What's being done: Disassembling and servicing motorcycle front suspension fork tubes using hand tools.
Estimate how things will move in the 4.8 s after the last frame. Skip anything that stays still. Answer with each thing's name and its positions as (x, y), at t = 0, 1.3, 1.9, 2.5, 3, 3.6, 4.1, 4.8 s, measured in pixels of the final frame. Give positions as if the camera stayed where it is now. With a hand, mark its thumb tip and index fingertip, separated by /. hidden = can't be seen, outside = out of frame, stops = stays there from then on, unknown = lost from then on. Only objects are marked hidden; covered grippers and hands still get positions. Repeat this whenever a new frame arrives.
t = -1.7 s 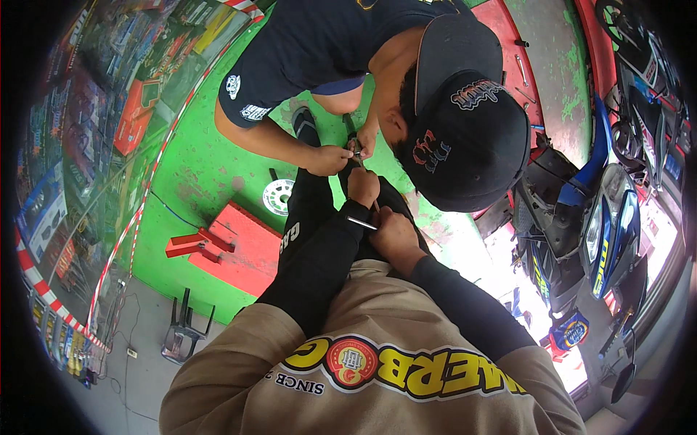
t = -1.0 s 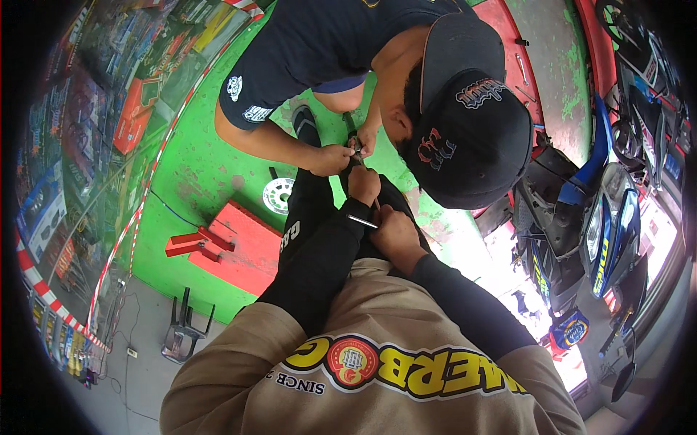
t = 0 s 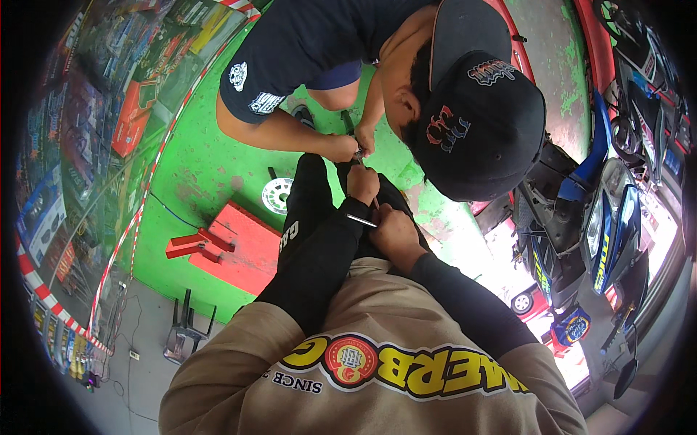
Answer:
long metal T-handle wrench: (376, 203) (386, 204) (406, 237) (438, 242) (448, 227) (436, 224) (431, 225) (429, 215)
black motorcycle fork tube: hidden hidden (448, 175) (448, 175) (448, 175) (448, 175) (449, 182) (389, 151)
left hand: (370, 174)/(367, 178) (383, 180)/(379, 185) (391, 204)/(385, 205) (456, 197)/(465, 184) (462, 199)/(469, 194) (443, 180)/(463, 165) (450, 188)/(457, 185) (392, 157)/(391, 149)
right hand: (376, 225)/(384, 220) (392, 223)/(396, 223) (402, 262)/(401, 266) (436, 243)/(434, 237) (449, 235)/(448, 228) (438, 236)/(436, 229) (433, 239)/(430, 230) (423, 240)/(427, 229)

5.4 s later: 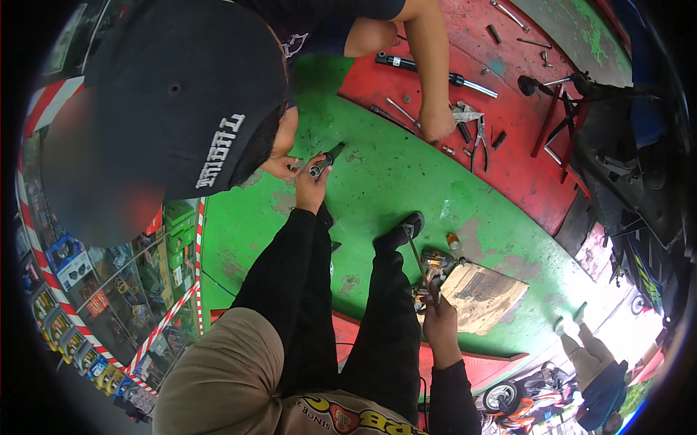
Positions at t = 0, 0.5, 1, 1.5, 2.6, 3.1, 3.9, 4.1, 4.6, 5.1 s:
long metal T-handle wrench: (423, 270) (428, 265) (423, 265) (424, 282) (365, 272) (362, 259) (348, 243) stops
black motorcycle fork tube: (326, 161) (321, 161) (319, 160) (324, 165) (324, 191) stops
left hand: (329, 168)/(324, 157) (324, 171)/(315, 155) (323, 168)/(315, 155) (321, 185)/(311, 167) (388, 241)/(393, 247) (380, 235)/(379, 235) (368, 216)/(374, 219) (375, 223)/(377, 227) (373, 226)/(377, 231) (370, 231)/(371, 234)
right hand: (431, 300)/(430, 287) (435, 300)/(434, 288) (432, 298)/(434, 285) (433, 307)/(431, 301) (325, 323)/(339, 319) (335, 309)/(348, 300) (323, 282)/(340, 281) (328, 281)/(341, 278) (324, 279)/(338, 276) (335, 278)/(347, 273)

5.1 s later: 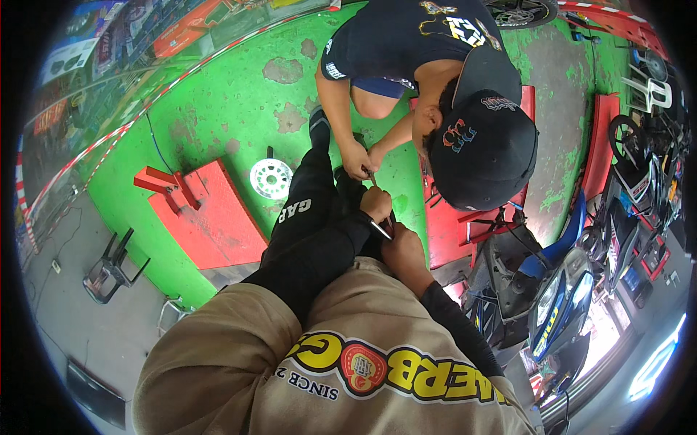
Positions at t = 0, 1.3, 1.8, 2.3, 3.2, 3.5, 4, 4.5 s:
long metal T-handle wrench: (384, 211) (383, 211) (381, 213) (378, 215) (356, 222) (356, 219) stops
left hand: (386, 209)/(382, 209) (384, 210)/(380, 210) (385, 200)/(381, 202) (382, 199)/(379, 201) (371, 190)/(367, 195) (367, 189)/(362, 191) (363, 188)/(361, 178) (358, 190)/(356, 188)
right hand: (389, 236)/(392, 235) (387, 236)/(390, 235) (382, 236)/(385, 234) (381, 235)/(383, 235) (368, 232)/(371, 234) (364, 231)/(369, 229) stops

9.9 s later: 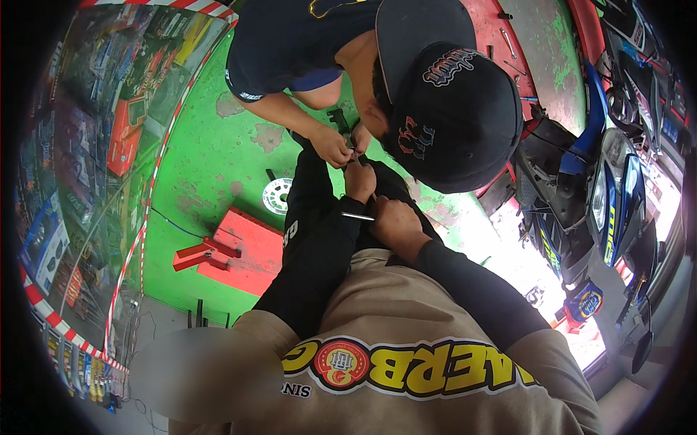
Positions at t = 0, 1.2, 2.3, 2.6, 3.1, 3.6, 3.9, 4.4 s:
left hand: (367, 167)/(363, 173) (364, 161)/(357, 156) (365, 163)/(353, 150) (363, 163)/(356, 150) (368, 165)/(363, 163) (363, 166)/(359, 170) stops

